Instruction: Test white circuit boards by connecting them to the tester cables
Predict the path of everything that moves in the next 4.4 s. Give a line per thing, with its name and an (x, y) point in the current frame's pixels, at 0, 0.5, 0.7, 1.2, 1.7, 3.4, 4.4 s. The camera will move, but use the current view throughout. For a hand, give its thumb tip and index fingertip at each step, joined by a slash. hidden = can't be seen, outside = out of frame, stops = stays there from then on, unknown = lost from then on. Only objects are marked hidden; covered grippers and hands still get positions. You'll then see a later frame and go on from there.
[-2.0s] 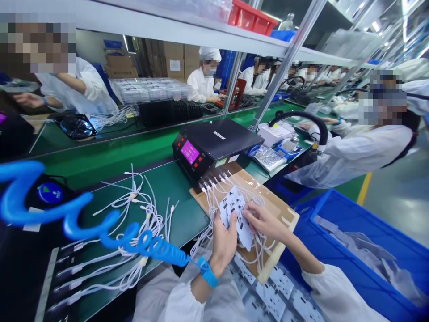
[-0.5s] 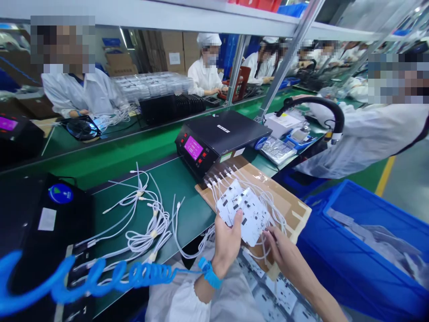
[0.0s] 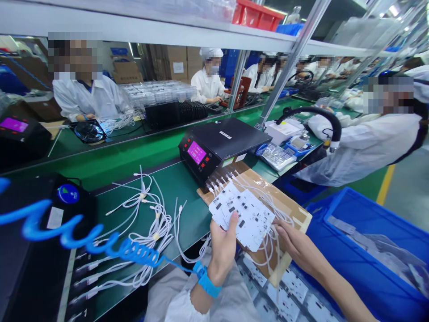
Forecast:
stack of white circuit boards: (242, 216) (260, 269) (240, 293) outside outside (247, 289) hidden
white tester cable: (275, 229) (274, 214) stops
left hand: (235, 211)/(229, 203) (244, 243)/(236, 231) (243, 280)/(226, 263) (251, 315)/(237, 290) (238, 299)/(229, 280) (228, 308)/(226, 293) (229, 303)/(226, 292)
right hand: (275, 227)/(267, 222) (315, 262)/(287, 238) (264, 312)/(246, 281) outside outside (251, 287)/(250, 290) unknown

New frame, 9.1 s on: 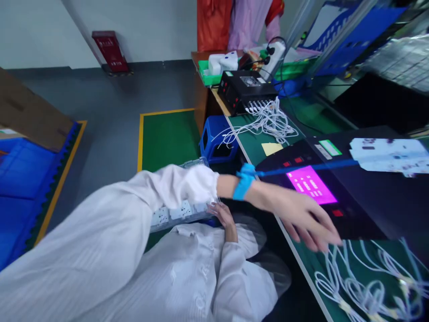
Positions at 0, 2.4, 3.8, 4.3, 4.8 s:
clear plastic tray: (182, 202) hidden hidden hidden outside
stack of white circuit boards: hidden hidden (341, 245) (318, 235) (328, 233)

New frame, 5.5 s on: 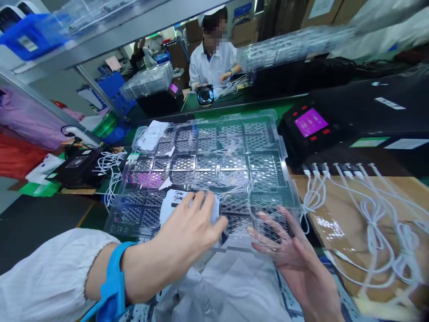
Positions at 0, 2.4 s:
clear plastic tray: (204, 183) outside
right hand: (296, 231)/(280, 207) outside

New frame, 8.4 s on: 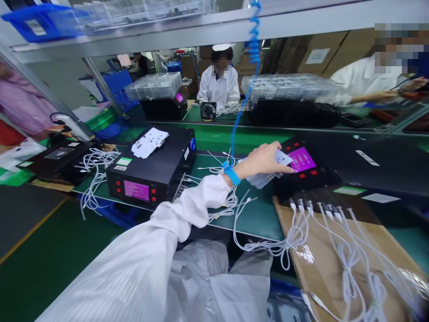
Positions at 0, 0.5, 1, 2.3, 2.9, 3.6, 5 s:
stack of white circuit boards: (269, 170) (256, 219) (220, 191) (235, 199) (238, 203) (237, 206) (253, 226)
white cable with chunky connector: (241, 248) (241, 248) (249, 229) (254, 230) (250, 227) (247, 230) (266, 243)
left hand: (293, 171)/(279, 151) (273, 241)/(257, 193) (228, 189)/(219, 177) (243, 192)/(231, 175) (245, 194)/(235, 180) (245, 198)/(234, 183) (255, 227)/(260, 212)

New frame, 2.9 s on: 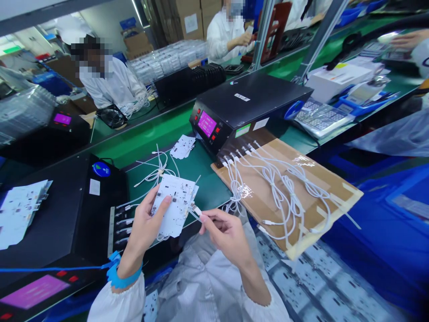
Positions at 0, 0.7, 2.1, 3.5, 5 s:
stack of white circuit boards: (174, 205) (176, 208) (195, 217) (201, 201) (201, 201)
white cable with chunky connector: (200, 215) (201, 218) (217, 219) (215, 209) (216, 232)
left hand: (171, 195)/(164, 182) (174, 198)/(167, 184) (199, 214)/(199, 196) (196, 206)/(202, 195) (203, 202)/(189, 183)
right hand: (201, 214)/(197, 219) (202, 219)/(197, 222) (207, 214)/(202, 209) (200, 204)/(196, 202) (301, 231)/(274, 218)

